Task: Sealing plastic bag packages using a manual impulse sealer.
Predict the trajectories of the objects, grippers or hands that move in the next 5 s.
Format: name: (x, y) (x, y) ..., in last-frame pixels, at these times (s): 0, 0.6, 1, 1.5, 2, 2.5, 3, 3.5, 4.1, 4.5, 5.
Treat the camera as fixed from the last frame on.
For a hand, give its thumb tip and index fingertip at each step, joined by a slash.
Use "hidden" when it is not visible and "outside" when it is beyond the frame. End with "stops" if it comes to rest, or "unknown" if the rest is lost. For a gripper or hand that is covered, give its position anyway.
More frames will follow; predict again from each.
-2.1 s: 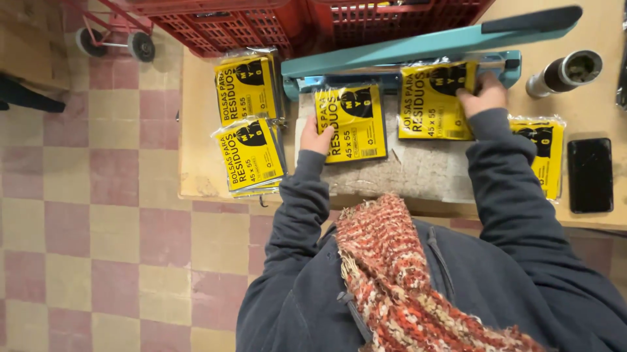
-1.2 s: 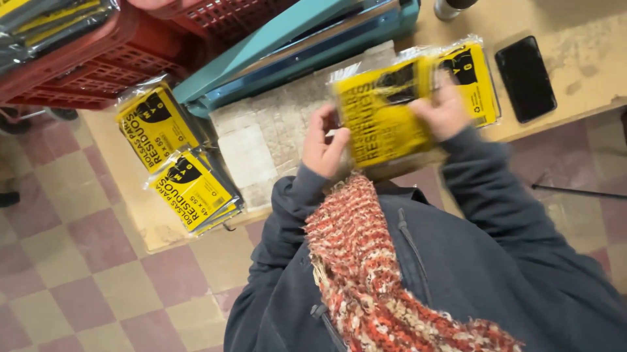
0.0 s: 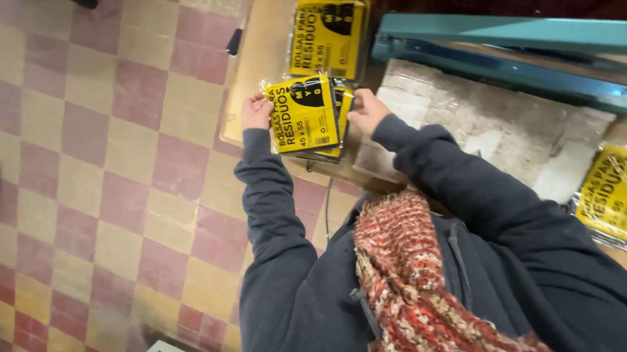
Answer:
yellow trash bag pack: (302, 114) (258, 105) (289, 124) (404, 165) (433, 102) (440, 95) (440, 96) (448, 94) (446, 94) (451, 95) (441, 93)
yellow trash bag pack: (338, 125) (321, 120) (346, 121) (516, 160) (530, 120) (549, 115) (540, 115) (537, 113) (532, 115) (542, 116) (547, 111)
left hand: (270, 101)/(264, 96) (233, 118)/(232, 115) (248, 133)/(247, 132) (361, 129)/(360, 126) (413, 70)/(404, 62) (468, 129)/(468, 83) (486, 155)/(499, 104) (461, 193)/(511, 162) (476, 144)/(476, 91) (480, 139)/(477, 84) (507, 117)/(517, 66)
right hand: (350, 115)/(353, 94) (351, 89)/(357, 84) (354, 95)/(359, 96) (581, 116)/(594, 122) (592, 84)/(618, 76) (487, 140)/(520, 102) (561, 109)/(598, 100) (589, 93)/(610, 96) (587, 103)/(601, 99) (582, 102)/(596, 90) (533, 99)/(549, 70)

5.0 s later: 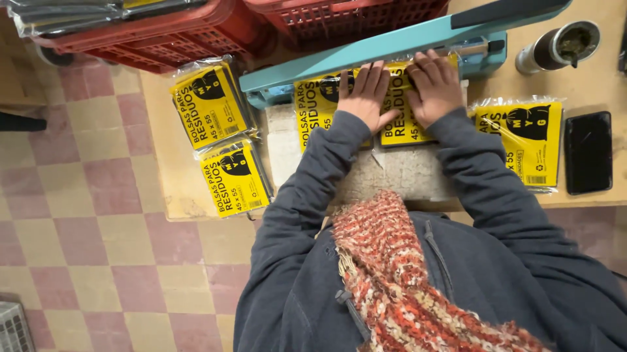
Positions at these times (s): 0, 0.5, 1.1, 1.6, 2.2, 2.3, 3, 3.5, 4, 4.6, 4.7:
teal impulse sealer lever: (407, 41) (408, 45) (402, 44) (401, 47) (396, 51) (395, 53) (384, 63) (385, 62) (381, 61) (380, 66) (380, 68)
left hand: (397, 113)/(384, 69) (389, 118)/(364, 76) (363, 111)/(328, 78) (382, 109)/(358, 71) (389, 117)/(364, 83) (390, 117)/(365, 83) (384, 146)/(357, 113) (357, 140)/(337, 126) (320, 127)/(294, 117) (326, 132)/(296, 119) (327, 130)/(297, 118)
right hand: (408, 93)/(409, 66) (428, 10)/(443, 10) (420, 19)/(436, 12) (420, 24)/(435, 18) (427, 33)/(438, 24) (428, 33)/(437, 24) (422, 42)/(434, 38) (419, 55)/(436, 44) (416, 55)/(434, 44) (420, 48)/(439, 37) (422, 48)/(440, 36)

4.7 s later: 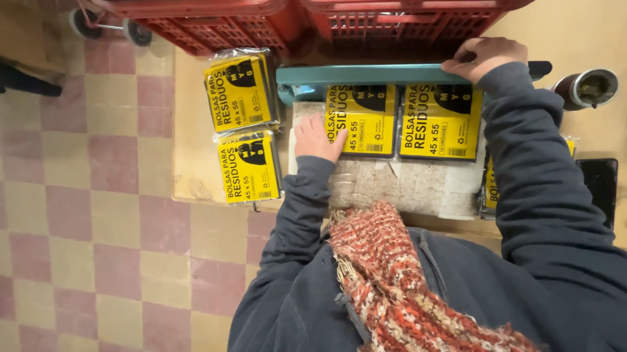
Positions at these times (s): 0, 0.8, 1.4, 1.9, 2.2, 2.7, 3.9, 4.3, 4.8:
teal impulse sealer lever: (413, 74) (390, 92) stops
yellow trash bag pack: (361, 119) (355, 125) (363, 138) (351, 164) (350, 163) hidden hidden hidden hidden
yellow trash bag pack: (440, 120) (432, 127) (437, 136) (397, 172) (364, 167) (366, 167) (449, 183) (412, 151) (492, 158)
left hand: (345, 131)/(318, 116) (343, 118)/(317, 107) (352, 125)/(336, 115) (335, 141)/(331, 133) (333, 143)/(330, 134) (345, 149)/(335, 132) (393, 145)/(393, 122) (379, 158)/(378, 133) (353, 178)/(349, 170)
right hand: (443, 67)/(460, 59) (462, 107)/(479, 104) (453, 120)/(474, 106) (427, 151)/(424, 134) (377, 138)/(374, 123) (390, 146)/(395, 142) (491, 169)/(499, 168) (459, 140)/(477, 113) (536, 162)/(541, 163)

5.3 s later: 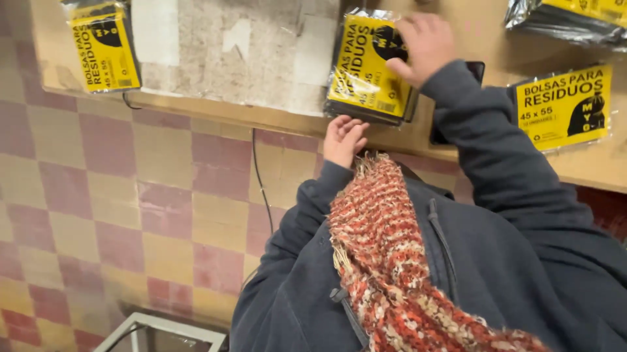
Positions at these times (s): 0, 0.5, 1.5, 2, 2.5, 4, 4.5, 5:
yellow trash bag pack: hidden hidden (267, 68) (303, 63) (317, 71) (495, 91) hidden hidden
yellow trash bag pack: (370, 66) (352, 70) (451, 97) (488, 100) (488, 100) hidden hidden hidden
yellow trash bag pack: hidden hidden hidden hidden (287, 58) (295, 69) (410, 47) (429, 68)
left hand: (356, 127)/(349, 117) (352, 103)/(338, 96) (421, 116)/(406, 109) (305, 102)/(289, 98) (316, 90)/(305, 86) (310, 90)/(303, 90) (399, 76)/(385, 59) (297, 101)/(286, 104)
right hand: (397, 64)/(405, 29) (369, 63)/(380, 34) (493, 79)/(494, 79) (326, 42)/(332, 20) (349, 55)/(353, 40) (336, 60)/(322, 38) (486, 42)/(492, 41) (436, 44)/(434, 23)

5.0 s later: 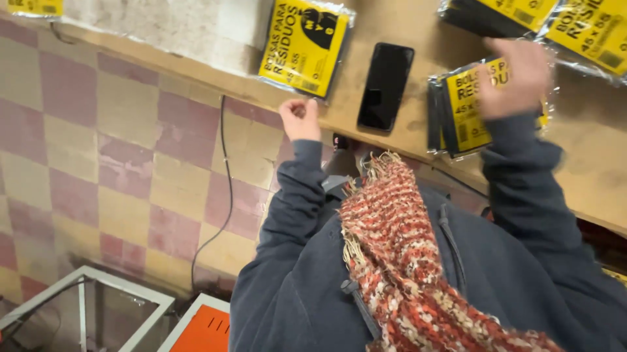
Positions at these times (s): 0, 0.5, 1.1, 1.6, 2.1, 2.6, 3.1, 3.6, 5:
yellow trash bag pack: (306, 47) (329, 51) (350, 57) (502, 95) (499, 117) (508, 127) (532, 136) (534, 139) outside
left hand: (317, 100)/(304, 101) (329, 88)/(319, 87) (347, 79)/(332, 69) (460, 110)/(454, 94) (478, 119)/(451, 94) (456, 187)/(442, 171) (518, 103)/(494, 101) (537, 106)/(499, 94) outside
right hand: (482, 75)/(486, 54) (359, 66)/(359, 33) (373, 70)/(380, 37) (564, 74)/(560, 82) (533, 105)/(537, 107) (540, 137)/(554, 118) (509, 176)/(491, 163) (549, 166)/(531, 156) outside

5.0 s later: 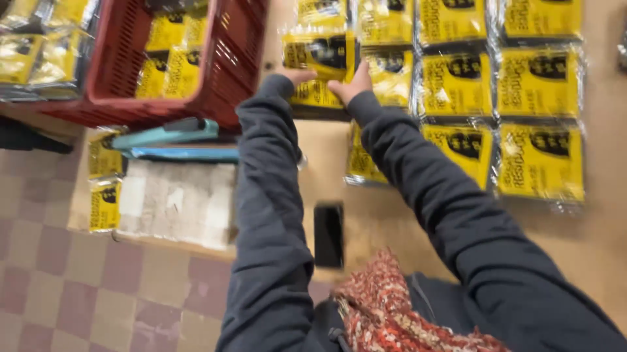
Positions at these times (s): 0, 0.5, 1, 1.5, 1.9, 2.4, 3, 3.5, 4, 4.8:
yellow trash bag pack: (318, 56) (320, 81) (285, 96) hidden hidden hidden hidden hidden hidden hidden
yellow trash bag pack: (104, 205) (104, 205) (104, 205) (104, 205) (104, 205) (180, 213) (160, 262) (352, 192) (329, 183) (334, 172)
yellow trash bag pack: hidden hidden hidden hidden hidden hidden hidden (316, 187) (293, 176) (299, 171)
left hand: (314, 75)/(307, 75) (318, 98)/(311, 96) (229, 135)/(225, 134) (230, 277)/(236, 281) (202, 199)/(198, 202) (182, 197)/(169, 201) (210, 230)/(204, 223) (289, 153)/(286, 155) (295, 174)/(278, 162) (331, 197)/(313, 164)
right hand: (331, 82)/(362, 56) (330, 96)/(359, 51) (305, 127)/(302, 109) (319, 190)/(329, 172) (325, 208)/(328, 205) (275, 213)/(273, 211) (284, 205)/(278, 198) (410, 149)/(411, 145) (357, 177)/(370, 145) (341, 201)/(347, 161)

